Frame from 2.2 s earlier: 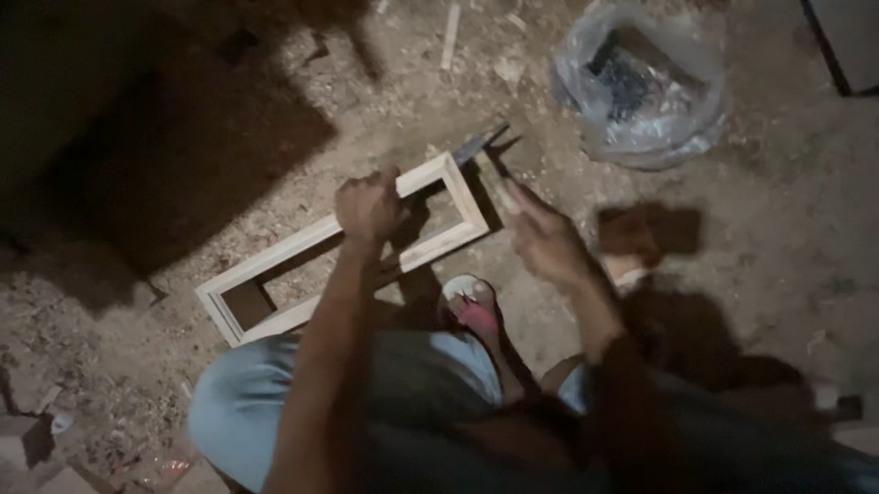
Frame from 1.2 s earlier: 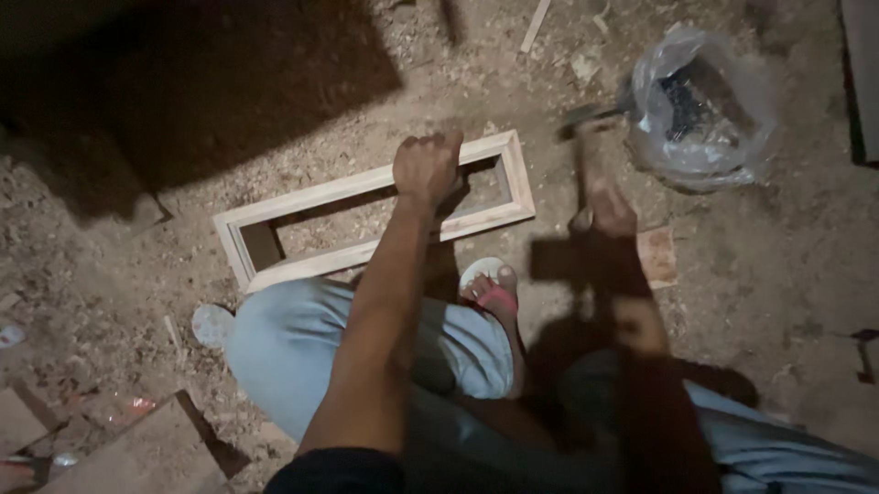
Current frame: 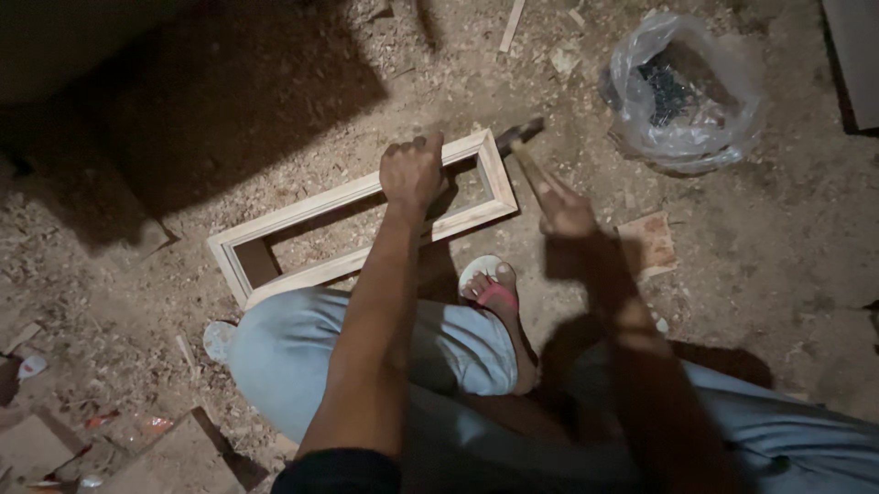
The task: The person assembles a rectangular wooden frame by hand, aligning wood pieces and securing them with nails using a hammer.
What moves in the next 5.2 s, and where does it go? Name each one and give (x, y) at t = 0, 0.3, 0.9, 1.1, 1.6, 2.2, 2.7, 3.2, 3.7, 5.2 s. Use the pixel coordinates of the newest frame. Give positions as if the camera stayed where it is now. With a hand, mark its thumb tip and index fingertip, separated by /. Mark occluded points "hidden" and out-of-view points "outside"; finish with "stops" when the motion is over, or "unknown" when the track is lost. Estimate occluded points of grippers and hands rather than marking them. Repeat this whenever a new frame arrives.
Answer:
rectangular wooden frame: (364, 220) (363, 220) (363, 218) (363, 216) (354, 196) (359, 202) (376, 166) (393, 147) (393, 147) (400, 168)
hammer with wooden handle: (530, 165) (566, 190) (535, 212) (537, 212) (593, 187) (597, 186) (608, 188) (590, 194) (590, 193) (561, 95)
left hand: (435, 167)/(436, 137) (434, 167)/(437, 133) (434, 169)/(434, 127) (434, 167)/(434, 132) (443, 167)/(429, 122) (434, 169)/(431, 140) (514, 201)/(520, 123) (669, 72)/(673, 64) (667, 51)/(667, 29) (539, 80)/(536, 32)
right hand: (537, 207)/(525, 166) (572, 220)/(569, 232) (551, 244)/(548, 217) (542, 226)/(539, 199) (589, 195)/(590, 180) (583, 215)/(591, 182) (589, 217)/(606, 189) (575, 224)/(593, 201) (576, 228)/(595, 204) (579, 157)/(595, 112)

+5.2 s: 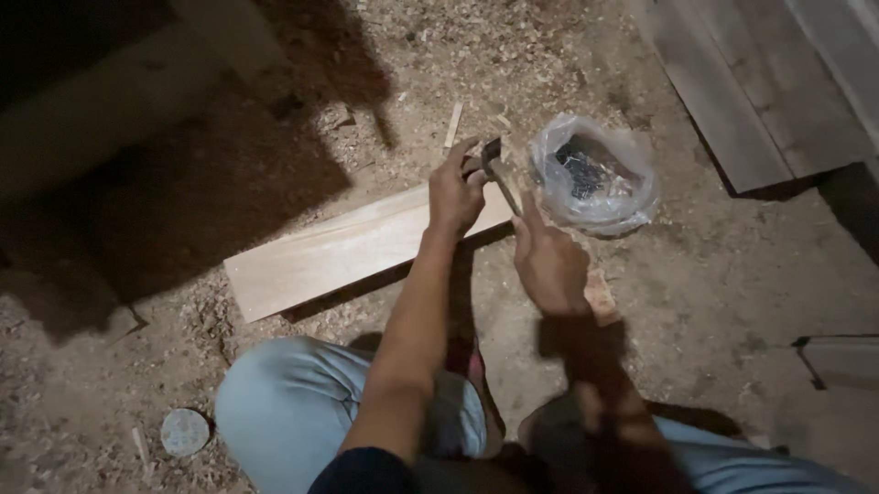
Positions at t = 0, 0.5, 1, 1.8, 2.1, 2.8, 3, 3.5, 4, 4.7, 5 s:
rectangular wooden frame: (368, 247) (372, 244) (373, 245) (372, 239) (364, 237) (364, 237) (364, 237) (364, 237) (381, 228) stops
hammer with wooden handle: (500, 182) (548, 147) (518, 184) (510, 196) (516, 234) (501, 225) (508, 222) (520, 229) (563, 208) (532, 210) (535, 210)
small metal nail: hidden hidden hidden hidden hidden hidden hidden (499, 164) (514, 197) stops
left hand: (483, 172)/(476, 137) (451, 172)/(447, 129) (453, 172)/(454, 132) (455, 168)/(460, 137) (503, 134)/(499, 121) (617, 185)/(602, 173) (622, 179)/(611, 171) (492, 157)/(492, 154) (506, 193)/(504, 191) stops
right hand: (521, 230)/(528, 195) (534, 213)/(547, 175) (536, 225)/(545, 192) (519, 241)/(527, 202) (514, 278)/(534, 239) (519, 294)/(536, 260) (515, 293)/(531, 259) (519, 277)/(534, 241) (554, 255)/(578, 218) (542, 255)/(555, 218) (542, 255)/(554, 220)

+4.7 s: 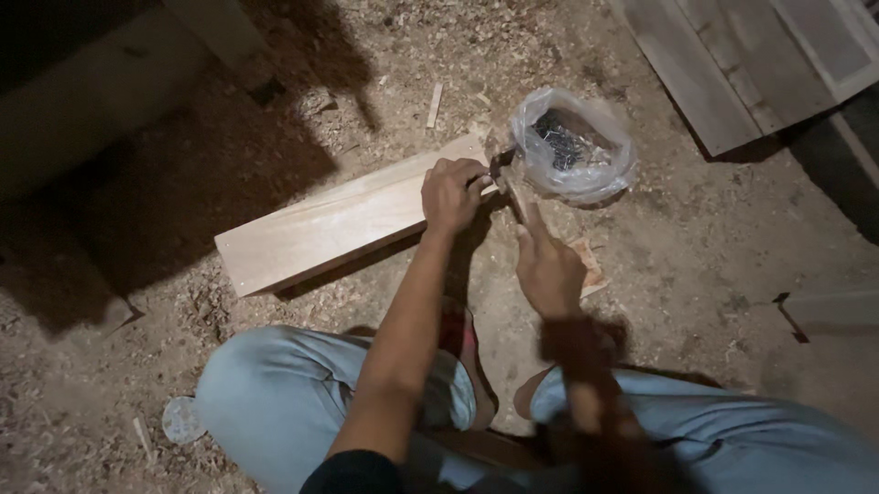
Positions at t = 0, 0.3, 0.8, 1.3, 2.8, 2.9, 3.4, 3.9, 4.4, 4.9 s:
rectangular wooden frame: (356, 218) (355, 216) (350, 217) (352, 220) (370, 207) (383, 214) (479, 182) (487, 178) (491, 158) (515, 166)
hammer with wooden handle: (510, 192) (513, 192) (504, 198) (528, 167) (625, 209) (662, 249) (702, 271) (703, 250) (789, 129) (696, 100)
left hand: (488, 179)/(487, 173) (483, 177)/(484, 172) (408, 168)/(403, 153) (409, 167)/(406, 156) (413, 216)/(414, 157) (412, 219)/(418, 160) (449, 195)/(427, 112) (458, 201)/(427, 108) (457, 198)/(461, 128) (478, 203)/(493, 150)
right hand: (522, 237)/(533, 198) (522, 237)/(532, 201) (518, 231)/(524, 200) (521, 223)/(533, 189) (658, 253)/(658, 217) (696, 291)/(696, 253) (742, 310)/(740, 280) (738, 289)/(745, 261) (745, 239)/(796, 173) (662, 220)/(711, 148)

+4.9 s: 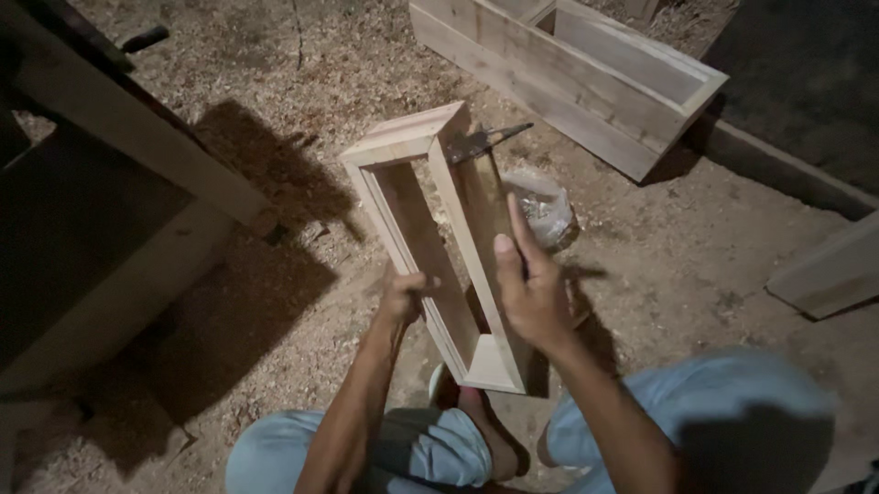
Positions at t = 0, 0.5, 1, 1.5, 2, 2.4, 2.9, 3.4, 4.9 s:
rectangular wooden frame: (446, 250) (457, 240) (465, 239) (469, 254) (454, 226) (434, 248) (450, 251) (447, 255) (477, 240)
hammer with wooden handle: (490, 176) (532, 191) (535, 190) (545, 195) (522, 209) (511, 248) (513, 288) (731, 318) (635, 222)
left hand: (423, 281)/(428, 243) (440, 277)/(429, 240) (441, 279)/(406, 214) (448, 284)/(418, 215) (425, 266)/(405, 222) (401, 243)/(377, 199) (409, 257)/(399, 210) (405, 258)/(395, 217) (441, 278)/(420, 239)
right hand: (504, 245)/(518, 197) (528, 248)/(545, 206) (530, 247)/(551, 207) (544, 242)/(560, 210) (529, 269)/(546, 229) (543, 311)/(547, 262) (559, 350)/(548, 293) (589, 314)/(583, 265) (642, 275)/(652, 231)

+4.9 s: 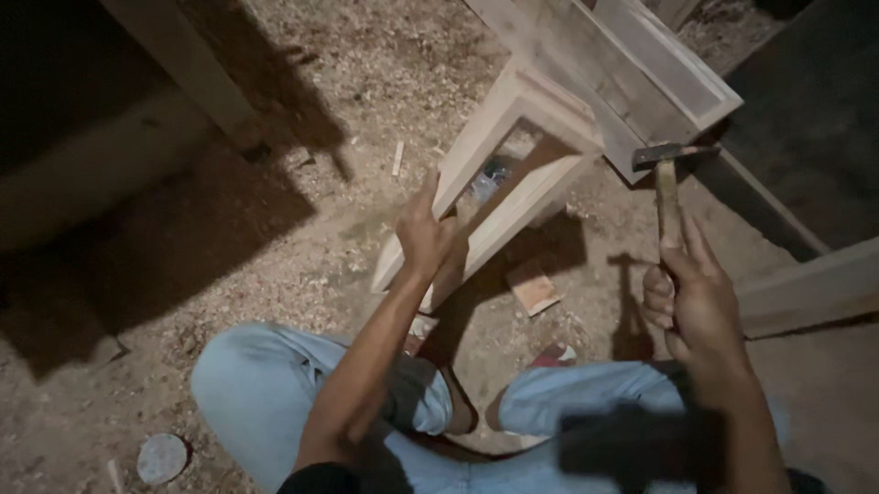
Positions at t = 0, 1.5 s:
rectangular wooden frame: (492, 185) (456, 198)
left hand: (445, 217)/(434, 171) (440, 197)/(406, 156)
right hand: (664, 247)/(676, 209) (657, 256)/(655, 242)

